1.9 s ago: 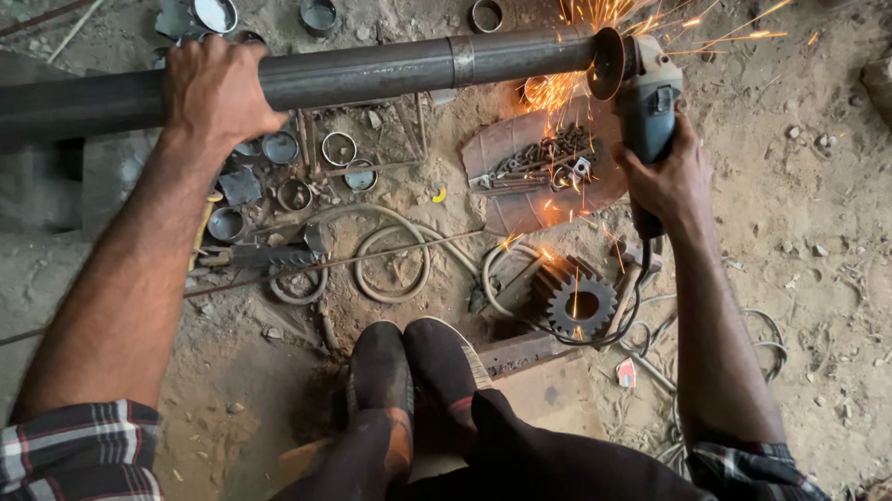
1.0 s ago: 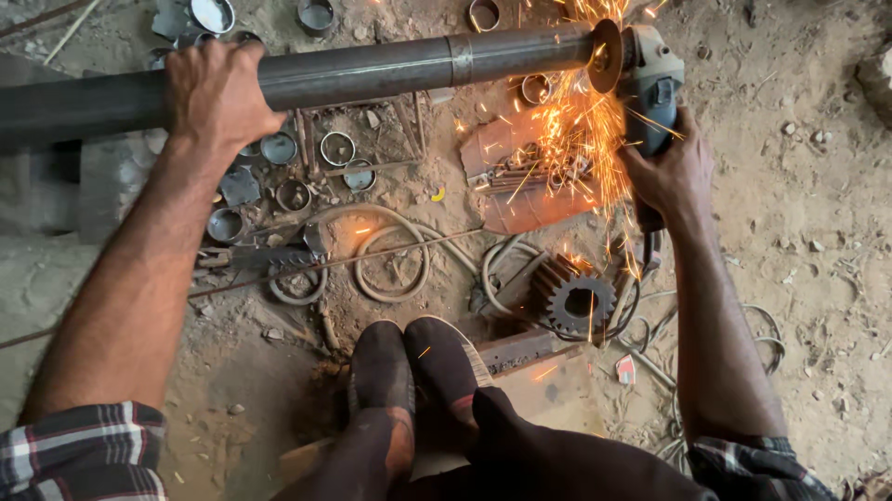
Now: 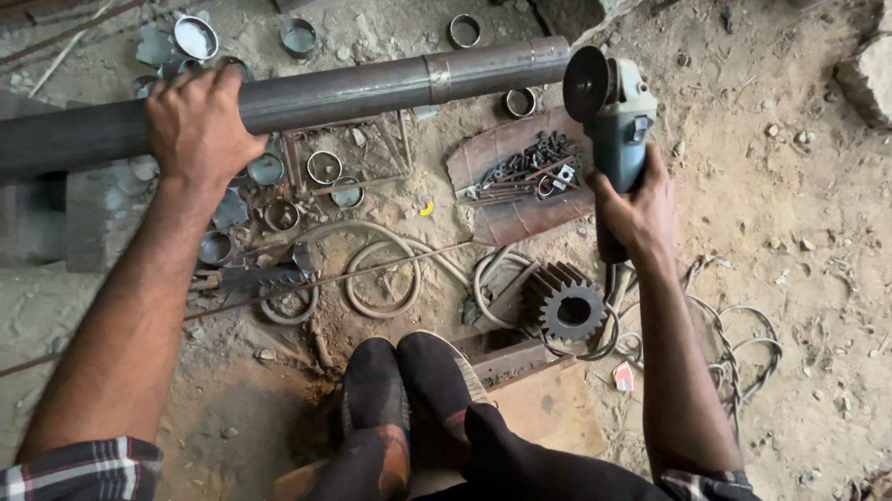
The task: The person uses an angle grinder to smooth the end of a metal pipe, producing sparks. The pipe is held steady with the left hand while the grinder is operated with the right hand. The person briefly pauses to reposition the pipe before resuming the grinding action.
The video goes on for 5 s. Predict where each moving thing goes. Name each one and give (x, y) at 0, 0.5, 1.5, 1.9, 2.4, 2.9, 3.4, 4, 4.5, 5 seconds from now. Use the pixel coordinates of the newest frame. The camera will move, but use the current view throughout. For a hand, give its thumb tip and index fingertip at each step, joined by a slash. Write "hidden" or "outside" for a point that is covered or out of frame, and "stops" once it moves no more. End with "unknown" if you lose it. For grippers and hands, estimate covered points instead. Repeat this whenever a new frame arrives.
left hand: (255, 121)/(227, 89) (260, 130)/(228, 84) (263, 128)/(230, 79) (260, 124)/(232, 87) (263, 122)/(233, 83) (267, 128)/(232, 82) (266, 123)/(232, 80) (258, 153)/(238, 103) (260, 147)/(238, 93) (261, 145)/(240, 87)

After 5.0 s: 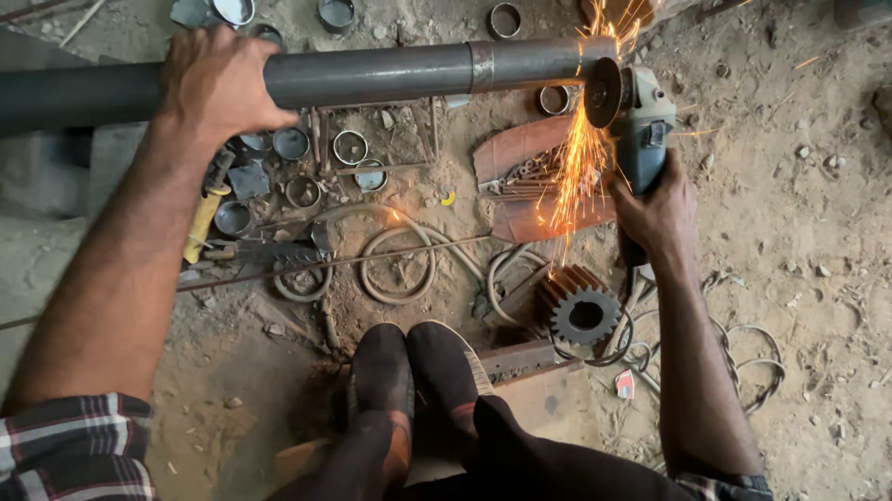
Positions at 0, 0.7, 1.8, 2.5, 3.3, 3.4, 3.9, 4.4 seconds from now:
corded angle grinder: (641, 146) (646, 143) (637, 149) (659, 131) (645, 131) stops
left hand: (287, 118)/(271, 56) (293, 114)/(265, 70) (292, 107)/(262, 67) (292, 121)/(270, 57) (284, 124)/(269, 80) (285, 124)/(270, 77) (284, 124)/(269, 75) (286, 123)/(273, 68)
right hand: (608, 177)/(648, 161) (617, 176)/(657, 155) (609, 181)/(660, 150) (622, 166)/(668, 137) (611, 164)/(653, 144) (612, 165)/(644, 145) (612, 164)/(647, 150) (610, 169)/(642, 154)

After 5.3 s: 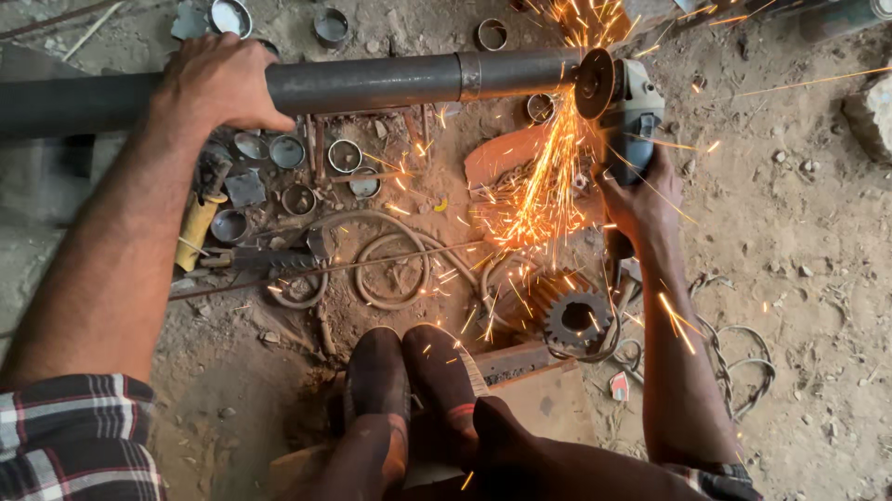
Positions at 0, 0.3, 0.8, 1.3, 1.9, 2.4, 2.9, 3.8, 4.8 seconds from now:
left hand: (285, 131)/(262, 76) (283, 128)/(266, 78) (286, 126)/(268, 72) (289, 125)/(273, 71) (285, 124)/(267, 74) (290, 115)/(266, 75) (289, 114)/(263, 73) (287, 102)/(267, 70) (287, 107)/(264, 64)
right hand: (597, 170)/(635, 146) (597, 170)/(637, 146) (598, 176)/(631, 158) (598, 172)/(635, 150) (595, 175)/(628, 160) (594, 180)/(625, 163) (600, 171)/(637, 154) (599, 171)/(630, 151) (593, 176)/(628, 159)

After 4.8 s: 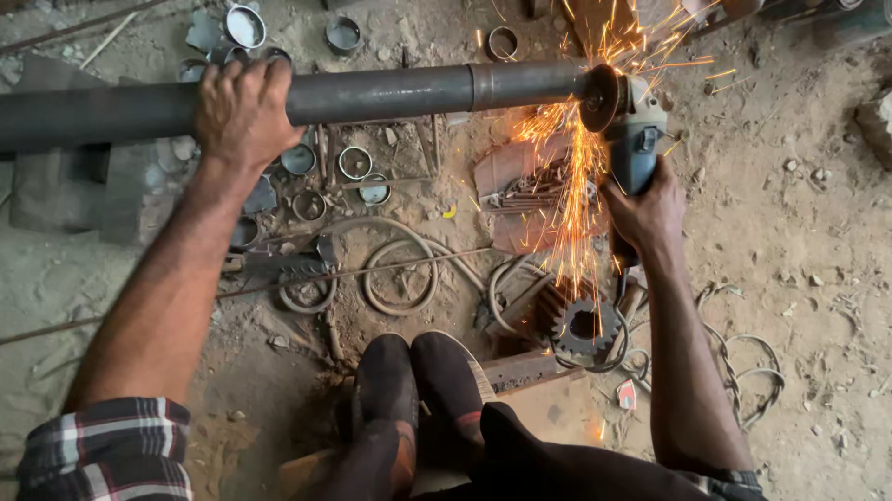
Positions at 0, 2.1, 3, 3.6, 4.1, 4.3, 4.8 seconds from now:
long dark metal pipe: (307, 97) (392, 86) (374, 90) (369, 89) (370, 90) (370, 92) (362, 92)
corded angle grinder: (633, 150) (640, 281) (611, 271) stops
left hand: (299, 113)/(277, 71) (280, 87)/(287, 19) (316, 45)/outside (313, 47)/outside (314, 46)/outside (317, 48)/outside (312, 48)/outside
right hand: (602, 184)/(638, 167) (615, 283)/(613, 273) (624, 280)/(571, 275) (622, 280)/(568, 277) (619, 278)/(566, 276) (620, 278)/(572, 276) (614, 279)/(585, 266)

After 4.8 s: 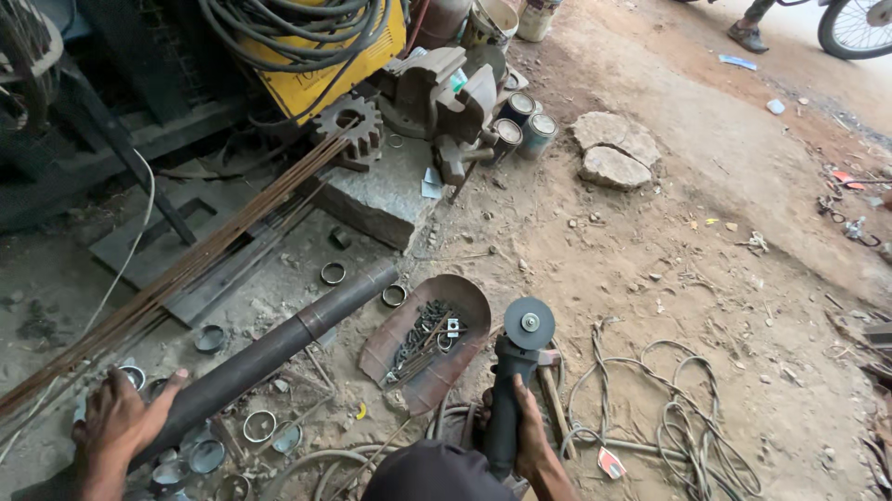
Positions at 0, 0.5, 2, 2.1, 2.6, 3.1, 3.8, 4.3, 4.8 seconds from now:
long dark metal pipe: (251, 365) (153, 439) (242, 375) stops
corded angle grinder: (513, 376) (535, 373) (511, 376) stops
left hand: (193, 361)/(106, 353) (197, 373)/(128, 368) (176, 380)/(141, 379) stops
right hand: (520, 377)/(498, 380) (534, 378)/(523, 376) (502, 381)/(494, 394) (503, 380)/(492, 396) (539, 373)/(494, 378) (532, 373)/(490, 396) stops

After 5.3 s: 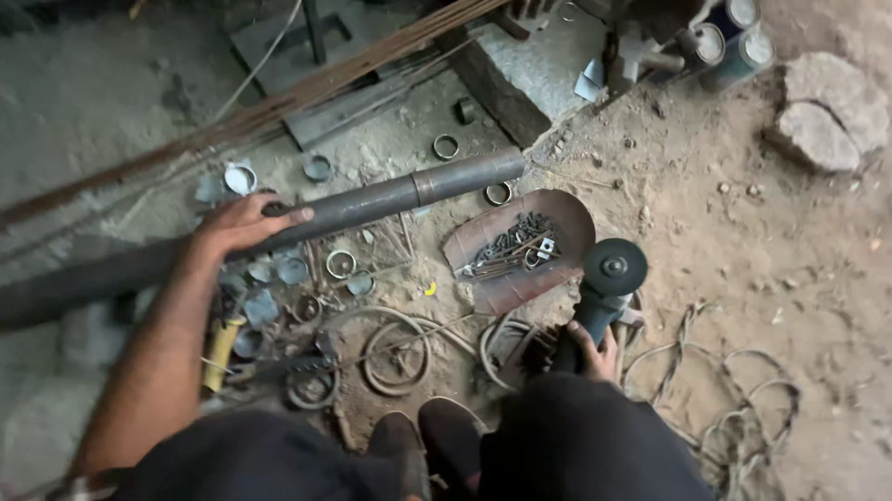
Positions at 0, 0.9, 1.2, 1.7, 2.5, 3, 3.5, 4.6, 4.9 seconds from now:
corded angle grinder: (595, 309) (579, 223) (572, 216) (572, 215) (570, 212) (571, 216) (570, 217) (568, 222) (571, 213)
left hand: (307, 220)/(283, 200) (294, 260)/(279, 228) (291, 258)/(274, 227) (289, 258)/(269, 233) (293, 257)/(271, 219) (295, 252)/(273, 219) (297, 251)/(268, 217) (291, 248)/(265, 207) (277, 256)/(265, 218)
right hand: (578, 328)/(580, 323) (561, 249)/(592, 224) (556, 239)/(588, 214) (551, 239)/(588, 212) (552, 238)/(578, 217) (551, 241)/(577, 219) (550, 240)/(581, 216) (548, 246)/(580, 220) (555, 241)/(583, 218)

